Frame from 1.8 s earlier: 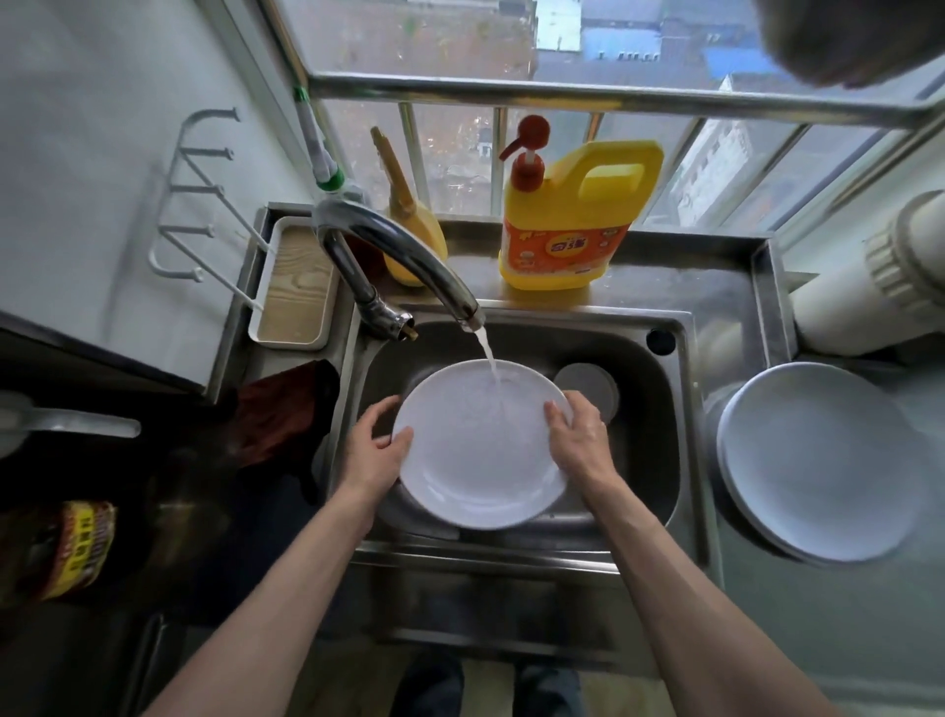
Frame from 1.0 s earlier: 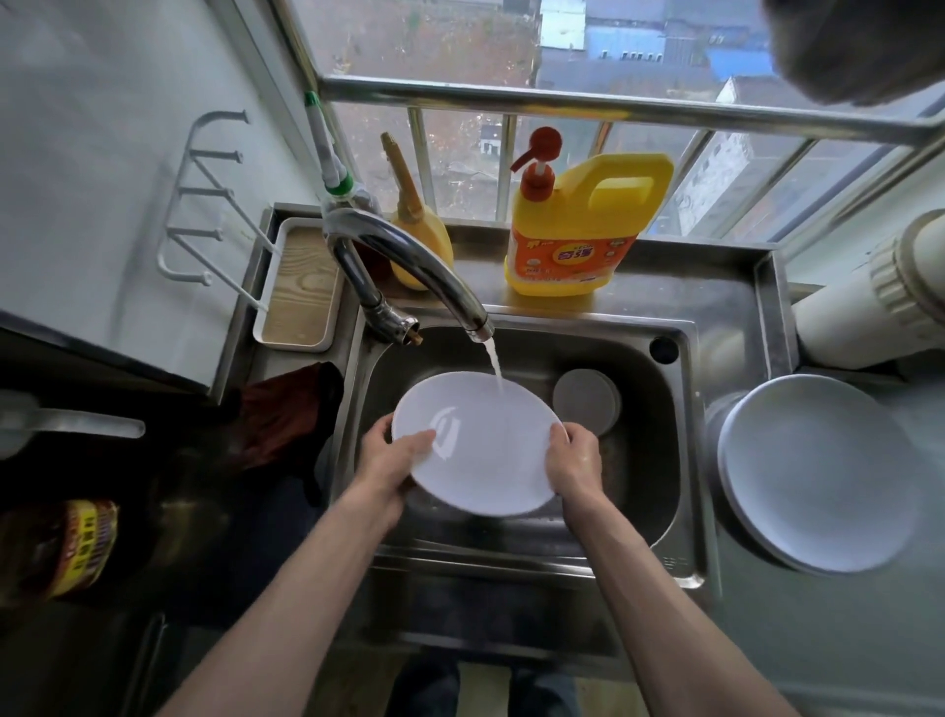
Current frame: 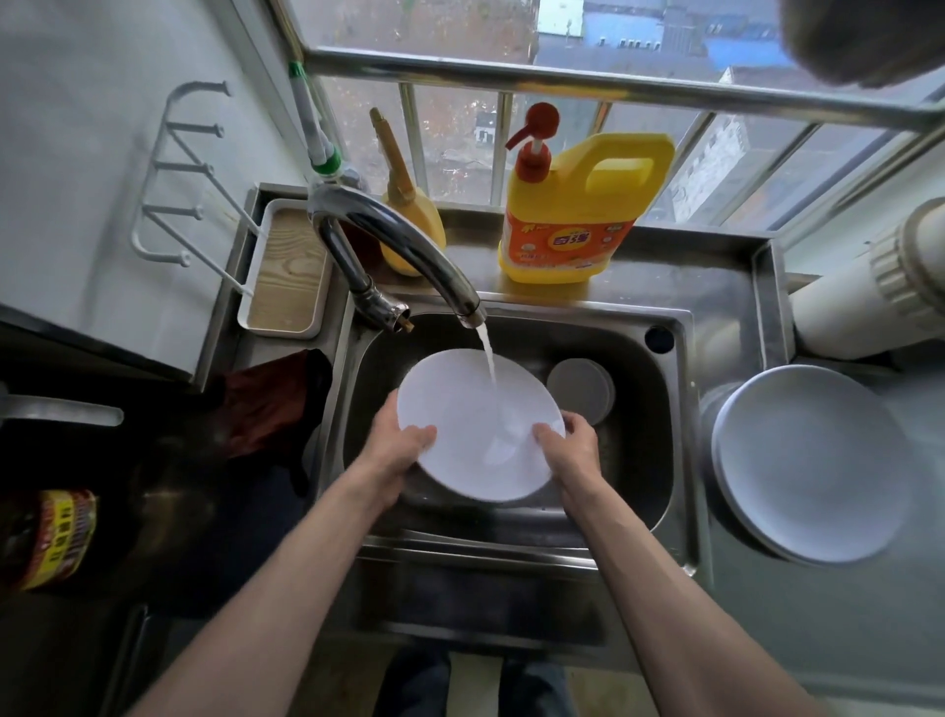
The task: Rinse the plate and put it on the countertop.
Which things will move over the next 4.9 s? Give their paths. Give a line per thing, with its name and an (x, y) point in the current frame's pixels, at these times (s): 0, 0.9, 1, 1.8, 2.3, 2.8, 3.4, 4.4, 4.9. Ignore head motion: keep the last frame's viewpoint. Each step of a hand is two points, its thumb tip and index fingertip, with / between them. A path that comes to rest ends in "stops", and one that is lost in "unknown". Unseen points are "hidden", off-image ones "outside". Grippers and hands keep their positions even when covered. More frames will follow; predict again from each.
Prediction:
white round plate: (480, 424) (472, 408) (465, 408) (480, 417) (484, 410) (485, 423) (469, 412) (485, 455) (490, 467)
left hand: (435, 435)/(425, 394) (440, 425)/(406, 388) (436, 437)/(388, 393) (426, 439)/(408, 398) (435, 443)/(399, 393) (469, 428)/(451, 379) (452, 397)/(446, 379) (446, 407)/(426, 386) (459, 433)/(433, 423)
right hand: (540, 422)/(551, 415) (547, 415)/(551, 413) (536, 425)/(542, 422) (535, 439)/(546, 434) (539, 425)/(554, 417) (540, 414)/(543, 399) (478, 449)/(471, 421) (551, 411)/(536, 432) (556, 431)/(541, 443)

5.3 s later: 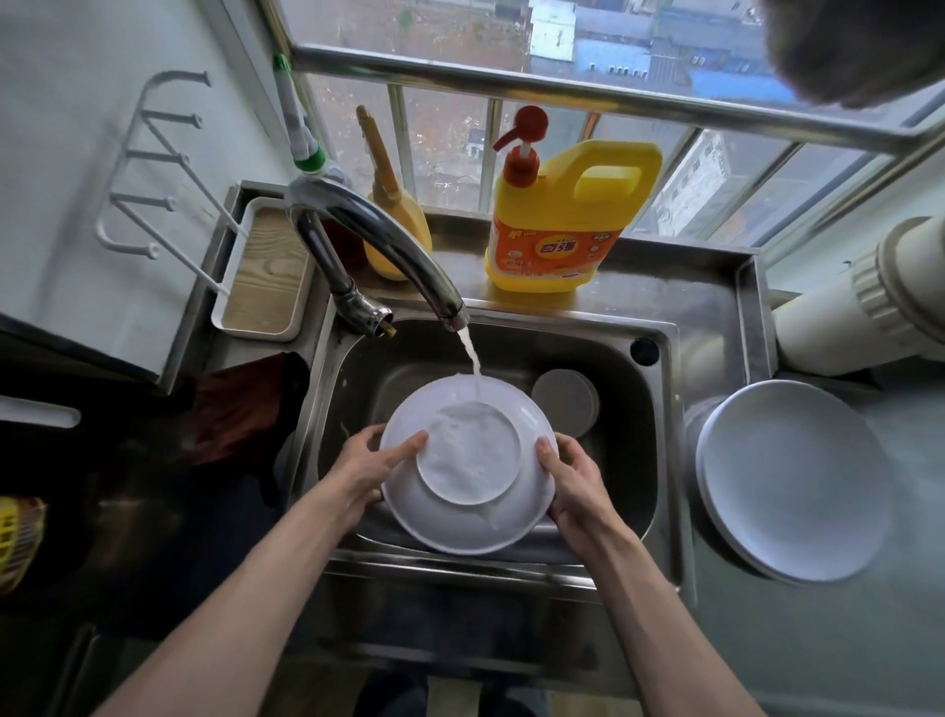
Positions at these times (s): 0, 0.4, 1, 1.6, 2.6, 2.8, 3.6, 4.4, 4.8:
white round plate: (468, 463) (465, 445) (475, 460) (466, 411) (470, 454) (476, 463) (476, 475) (476, 477) (464, 474)
left hand: (429, 430)/(393, 418) (422, 407)/(420, 400) (431, 418)/(448, 412) (379, 393)/(429, 399) (434, 405)/(409, 401) (450, 425)/(418, 398) (454, 425)/(433, 407) (453, 417)/(436, 391) (414, 398)/(413, 422)
right hand: (537, 438)/(532, 442) (530, 410)/(520, 429) (454, 390)/(460, 354) (430, 474)/(415, 433) (557, 393)/(535, 441) (561, 414)/(539, 455) (550, 416)/(531, 456) (529, 404)/(523, 425) (547, 412)/(529, 457)

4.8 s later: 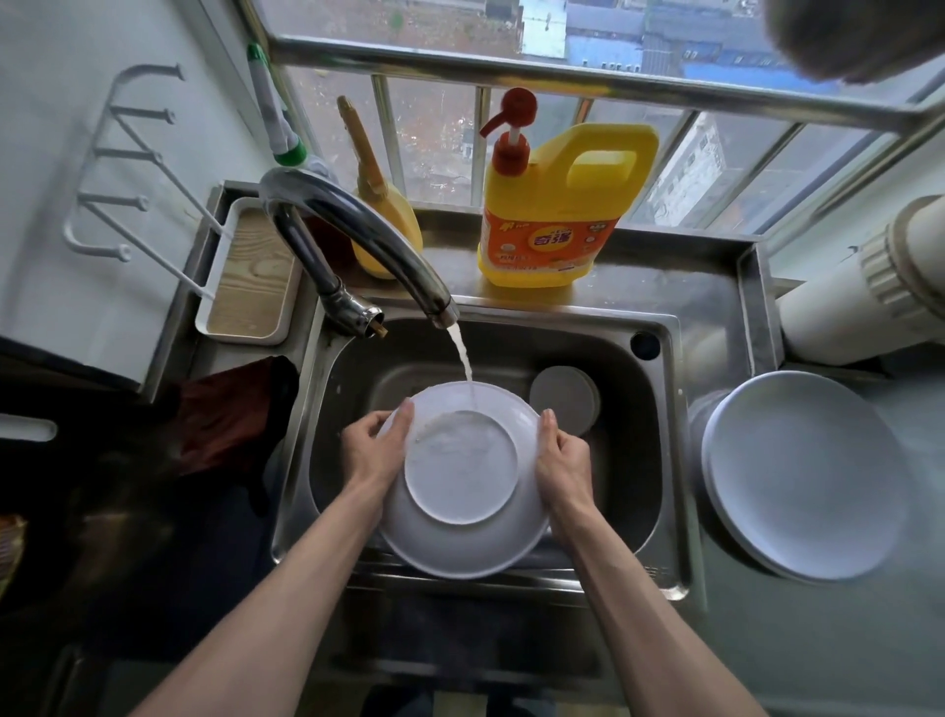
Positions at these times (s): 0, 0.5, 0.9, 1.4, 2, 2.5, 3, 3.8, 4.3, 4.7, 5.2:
white round plate: (462, 478) (455, 484) (483, 450) (471, 452) (477, 430) (461, 456) (466, 466) (472, 456) (473, 429) (468, 418) (477, 457)
left hand: (408, 399)/(408, 424) (487, 391)/(460, 381) (417, 375)/(420, 384) (534, 432)/(535, 378) (402, 412)/(398, 437) (381, 379)/(384, 425) (414, 400)/(411, 410) (420, 430)/(392, 413) (441, 432)/(391, 442) (415, 414)/(377, 403) (443, 404)/(428, 363)
right hand: (547, 410)/(529, 457) (507, 389)/(523, 443) (575, 393)/(563, 454) (564, 405)/(536, 459) (575, 399)/(535, 450) (520, 399)/(515, 420) (549, 417)/(524, 449) (552, 428)/(532, 449) (548, 405)/(533, 430) (532, 427)/(524, 428) (539, 408)/(525, 431)

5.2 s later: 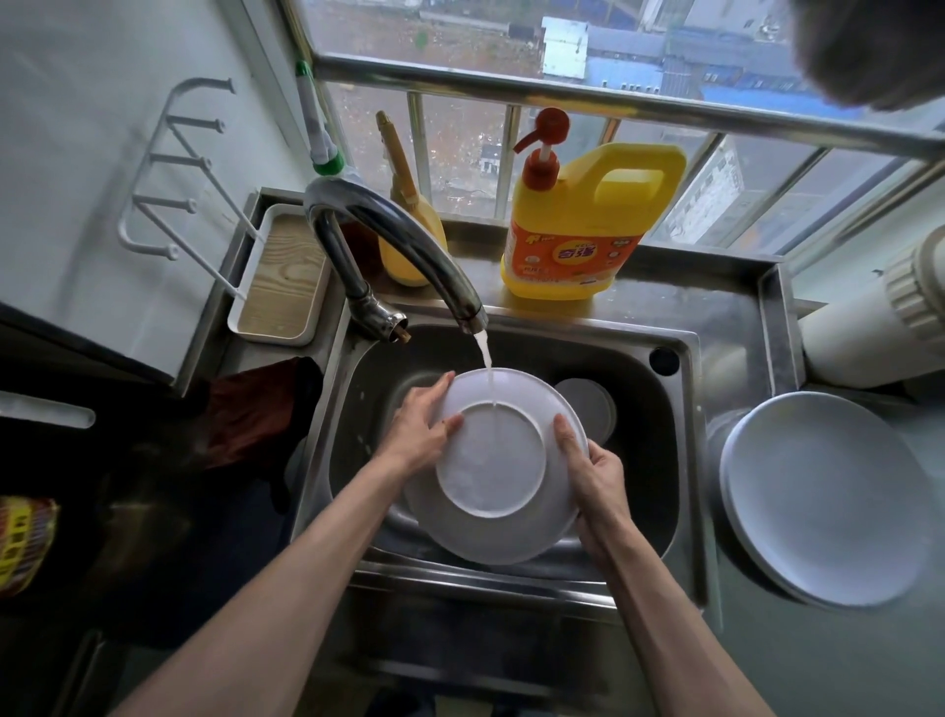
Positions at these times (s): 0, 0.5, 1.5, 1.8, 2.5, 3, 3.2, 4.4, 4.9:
white round plate: (493, 464) (459, 497) (511, 464) (502, 445) (481, 439) (467, 417) (477, 424) (482, 444) (477, 432)
left hand: (461, 410)/(447, 370) (503, 441)/(509, 411) (439, 431)/(448, 420) (470, 445)/(475, 440) (436, 410)/(455, 418) (409, 388)/(433, 400) (421, 393)/(446, 407) (545, 453)/(551, 393) (398, 380)/(397, 396)
right hand: (558, 418)/(541, 441) (544, 443)/(518, 463) (605, 441)/(570, 448) (589, 445)/(558, 456) (465, 409)/(491, 355) (487, 445)/(494, 398) (487, 415)/(528, 369) (579, 411)/(536, 429) (570, 382)/(535, 430)

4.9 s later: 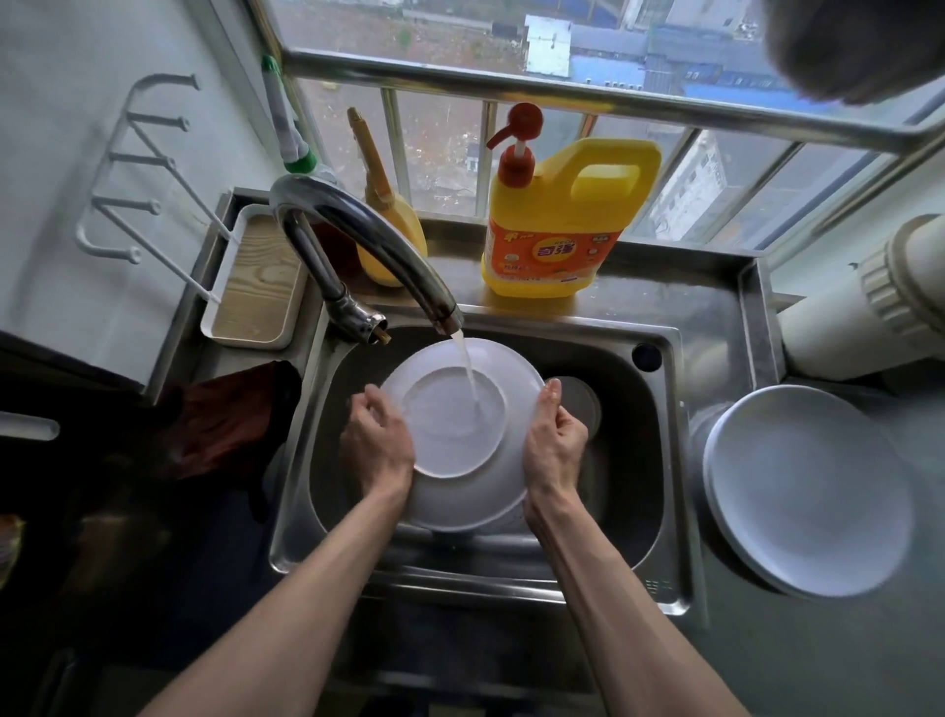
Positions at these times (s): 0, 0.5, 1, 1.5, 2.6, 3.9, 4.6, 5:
white round plate: (459, 433) (469, 414) (469, 456) (492, 429) (471, 457) (444, 449) (468, 464) (450, 426)
left hand: (378, 383)/(378, 398) (429, 394)/(399, 403) (427, 407)/(424, 392) (439, 418)/(406, 415) (512, 406)/(520, 368) (407, 416)/(403, 411) (447, 430)/(421, 414) (421, 420)/(397, 416)
right hand: (552, 381)/(518, 430) (568, 398)/(528, 423) (515, 397)/(518, 411) (550, 385)/(532, 419) (542, 405)/(522, 425) (510, 412)/(505, 413) (550, 405)/(527, 428) (514, 416)/(509, 416)

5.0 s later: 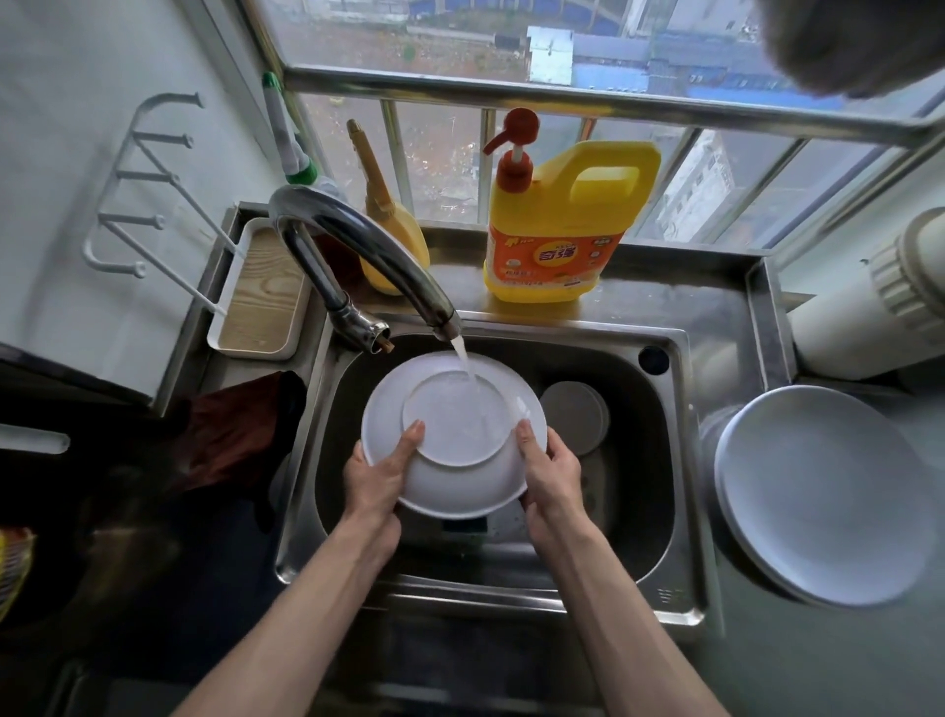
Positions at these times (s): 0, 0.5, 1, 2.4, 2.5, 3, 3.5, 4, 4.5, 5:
white round plate: (455, 433) (451, 433) (446, 473) (462, 449) (454, 447) (448, 428) (492, 426) (543, 396) (602, 388) (627, 437)
left hand: (426, 428)/(402, 424) (417, 432)/(421, 426) (410, 441)/(410, 427) (403, 418)/(413, 410) (400, 415)/(410, 404) (459, 510)/(499, 465) (430, 452)/(416, 429) (437, 440)/(437, 399) (511, 456)/(510, 435) (541, 423)/(547, 424)
right hand: (520, 423)/(515, 422) (524, 414)/(509, 431) (512, 421)/(512, 417) (530, 420)/(517, 430) (521, 421)/(511, 429) (503, 416)/(499, 422) (547, 413)/(540, 418) (597, 395)/(588, 378) (660, 399)/(651, 408) (727, 434)/(720, 446)

